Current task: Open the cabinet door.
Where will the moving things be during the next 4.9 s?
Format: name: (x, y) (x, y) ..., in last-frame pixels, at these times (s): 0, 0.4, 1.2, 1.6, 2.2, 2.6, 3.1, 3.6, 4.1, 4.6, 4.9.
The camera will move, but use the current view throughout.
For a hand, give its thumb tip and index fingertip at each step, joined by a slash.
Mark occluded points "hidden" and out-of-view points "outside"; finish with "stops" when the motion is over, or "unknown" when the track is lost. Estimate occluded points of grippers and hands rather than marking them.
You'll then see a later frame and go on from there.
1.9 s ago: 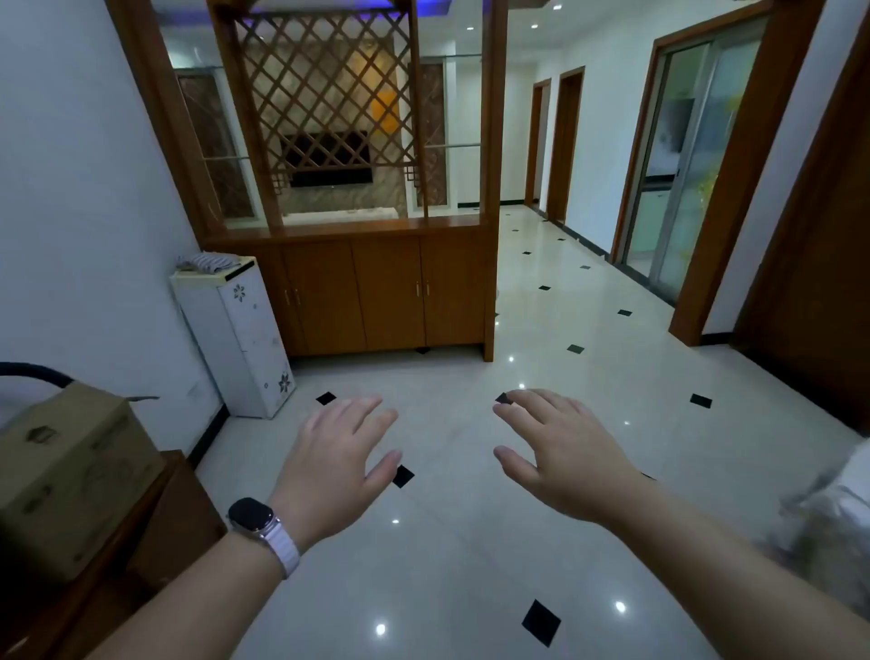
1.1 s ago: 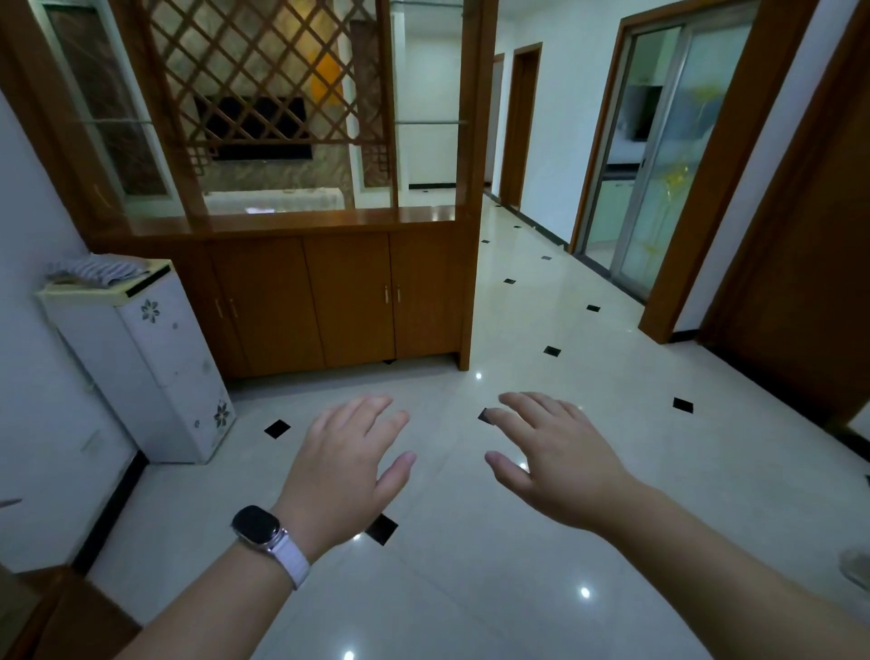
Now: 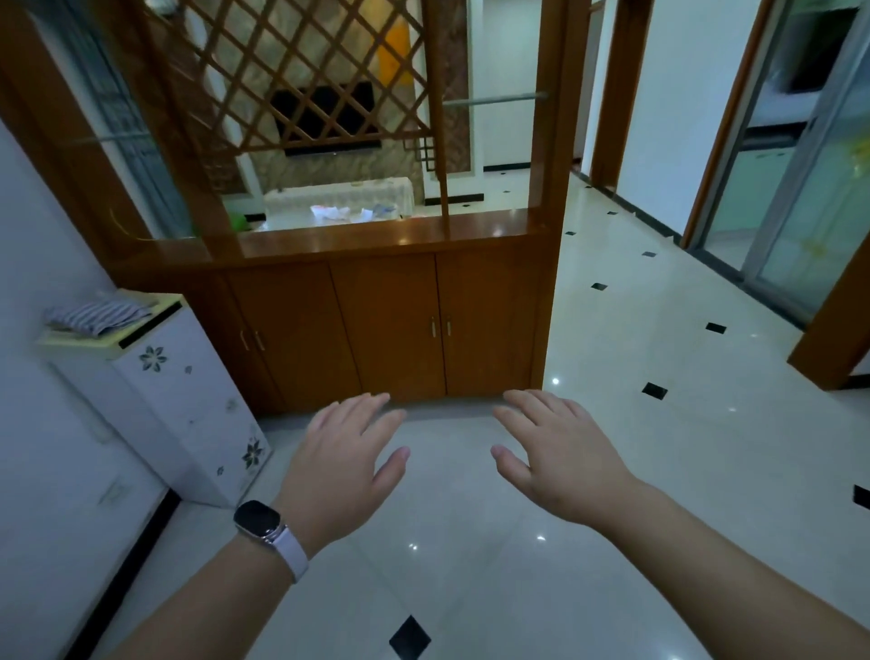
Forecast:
wooden cabinet door: (391, 329) (391, 329) (391, 329) (391, 329) (391, 329) (391, 329) (380, 331) (383, 329) (389, 332) (373, 336) (369, 341)
wooden cabinet door: (489, 323) (489, 323) (489, 323) (489, 323) (489, 323) (489, 323) (511, 317) (514, 319) (512, 326) (519, 339) (524, 349)
left hand: (400, 452)/(396, 424) (382, 357)/(381, 343) (376, 295)/(377, 290) (410, 271)/(410, 270) (423, 277)/(422, 277) (430, 300)/(428, 308) (435, 321)/(434, 328) (436, 324)/(437, 327) (433, 337)/(431, 339) (424, 354)/(421, 354) (417, 360)/(410, 364)
right hand: (494, 445)/(495, 414) (446, 356)/(455, 342) (410, 290)/(417, 285) (435, 269)/(438, 268) (442, 273)/(446, 276) (442, 299)/(448, 301) (446, 317)/(449, 321) (448, 322)/(447, 325) (453, 334)/(453, 338) (460, 352)/(466, 352) (461, 349)/(471, 353)

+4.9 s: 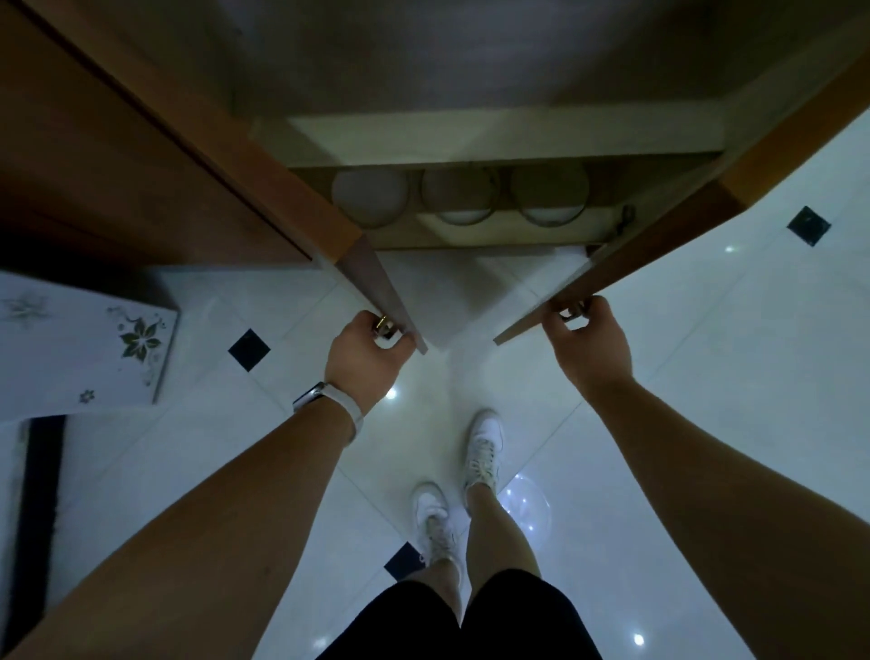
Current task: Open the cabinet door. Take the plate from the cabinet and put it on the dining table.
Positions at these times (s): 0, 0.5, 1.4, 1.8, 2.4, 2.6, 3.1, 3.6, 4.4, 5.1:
wooden cabinet door: (272, 197) (223, 229) (143, 259) (117, 276) (56, 255) stops
wooden cabinet door: (673, 225) (666, 229) (780, 217) (808, 204) stops
left hand: (412, 331)/(392, 332) (359, 369)/(343, 375) outside outside outside (116, 425)/(87, 357) (297, 248)/(284, 219) (289, 211)/(278, 190) (342, 243)/(339, 229) (350, 228)/(342, 222)
right hand: (543, 308)/(566, 310) (558, 317)/(583, 313) outside (850, 508)/outside (491, 554)/(518, 412) (488, 435)/(499, 334) (492, 205)/(481, 159) (421, 176)/(418, 159) (393, 227)/(393, 210) (394, 224)/(403, 212)

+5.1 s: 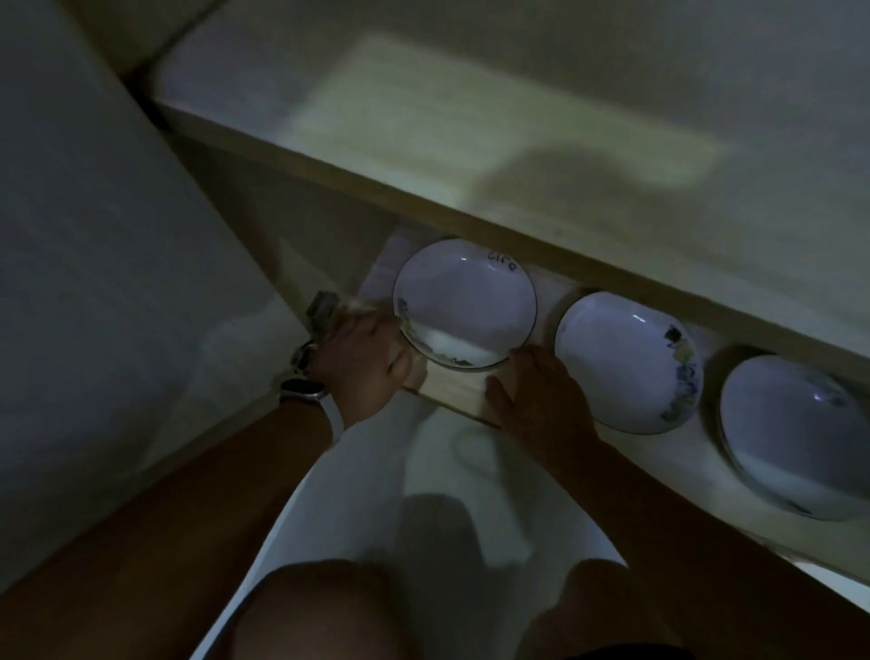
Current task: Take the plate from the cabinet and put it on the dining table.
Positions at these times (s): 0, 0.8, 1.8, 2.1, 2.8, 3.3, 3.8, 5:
white plate with cartoon cats and Life lettering: (465, 303) (465, 308) (553, 527) hidden hidden hidden hidden hidden
left hand: (405, 353)/(393, 331) (400, 312)/(405, 306) (414, 549)/(393, 445) outside/(417, 618) unknown
right hand: (491, 381)/(510, 360) (496, 350)/(515, 336) (615, 557)/(622, 479) outside unknown

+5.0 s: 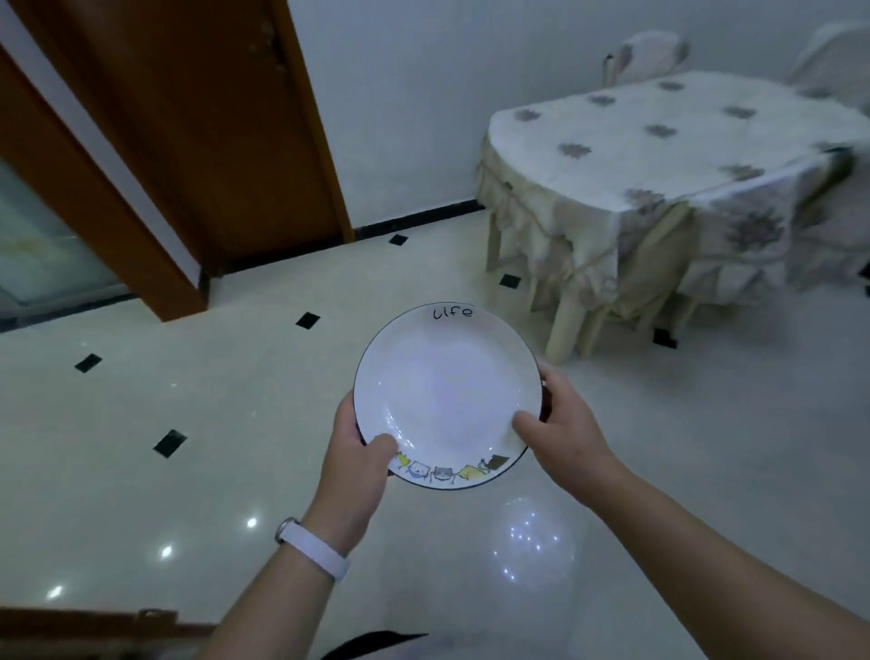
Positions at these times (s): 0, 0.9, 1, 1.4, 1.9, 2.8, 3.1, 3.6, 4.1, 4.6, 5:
white plate with cartoon cats and Life lettering: (447, 396) (687, 234) (709, 226) (811, 224) outside outside outside outside outside outside (840, 97)
left hand: (390, 447)/(386, 384) (626, 239)/(648, 205) (648, 225)/(673, 195) (746, 215)/(777, 186) outside outside outside outside outside outside (837, 102)/(825, 85)
right hand: (518, 421)/(509, 368) (734, 264)/(742, 231) (752, 256)/(765, 229) (852, 257)/outside outside outside outside outside outside outside outside/(857, 89)

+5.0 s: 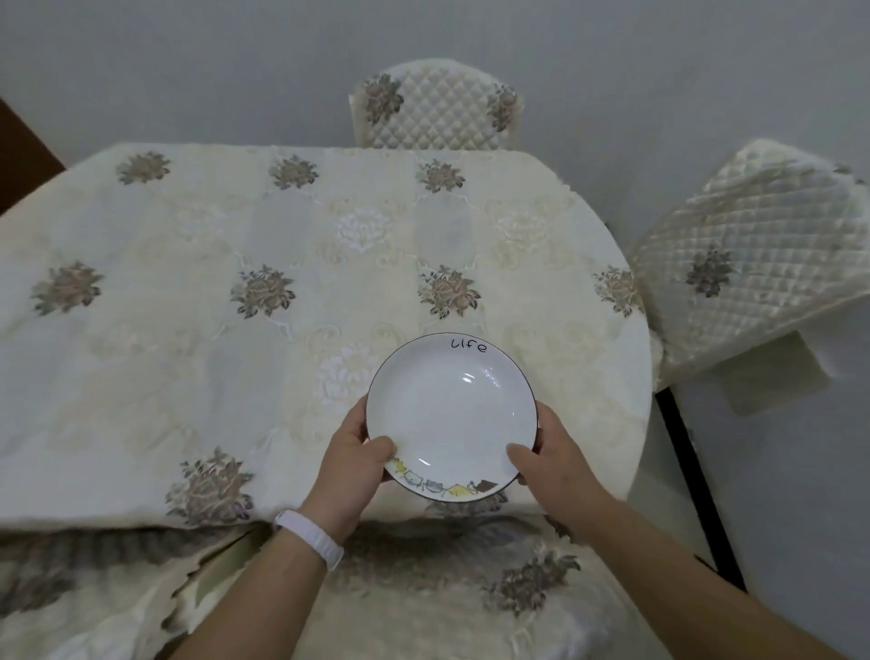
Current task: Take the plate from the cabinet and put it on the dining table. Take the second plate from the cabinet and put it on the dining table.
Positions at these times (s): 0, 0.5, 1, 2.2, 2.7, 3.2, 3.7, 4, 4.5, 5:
white plate with cartoon cats and Life lettering: (451, 416) (432, 409) (424, 416) (428, 439) (428, 439) hidden hidden hidden hidden hidden
left hand: (389, 450)/(394, 391) (384, 440)/(383, 389) (382, 448)/(370, 411) (315, 593)/(275, 550) outside unknown
right hand: (514, 449)/(511, 405) (482, 430)/(484, 396) (474, 430)/(475, 398) (407, 469)/(383, 435) outside unknown

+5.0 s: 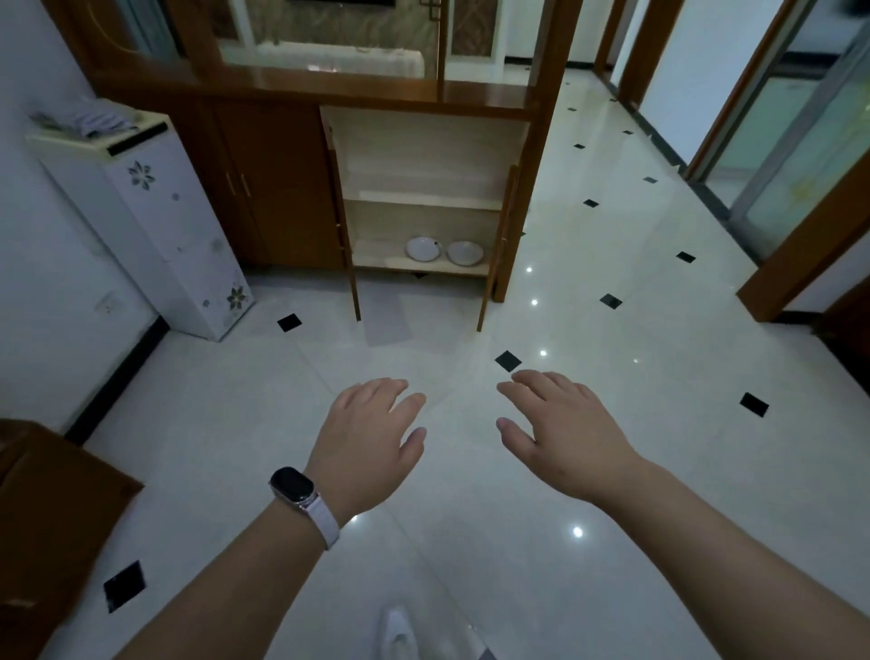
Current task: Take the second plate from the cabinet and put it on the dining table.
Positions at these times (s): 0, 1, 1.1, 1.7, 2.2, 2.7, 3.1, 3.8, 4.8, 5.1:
left hand: (414, 431)/(411, 406) (412, 201)/(410, 194) (411, 187)/(409, 182) (393, 159)/(394, 155) (395, 133)/(397, 130) (404, 167)/(403, 171) (407, 216)/(404, 219) (412, 253)/(409, 256) (406, 253)/(406, 249) (404, 255)/(402, 250)
right hand: (503, 420)/(505, 391) (460, 196)/(459, 194) (462, 184)/(461, 178) (440, 148)/(443, 152) (424, 123)/(431, 130) (434, 161)/(437, 162) (431, 210)/(435, 213) (436, 257)/(441, 261) (430, 255)/(434, 255) (431, 259)/(433, 258)

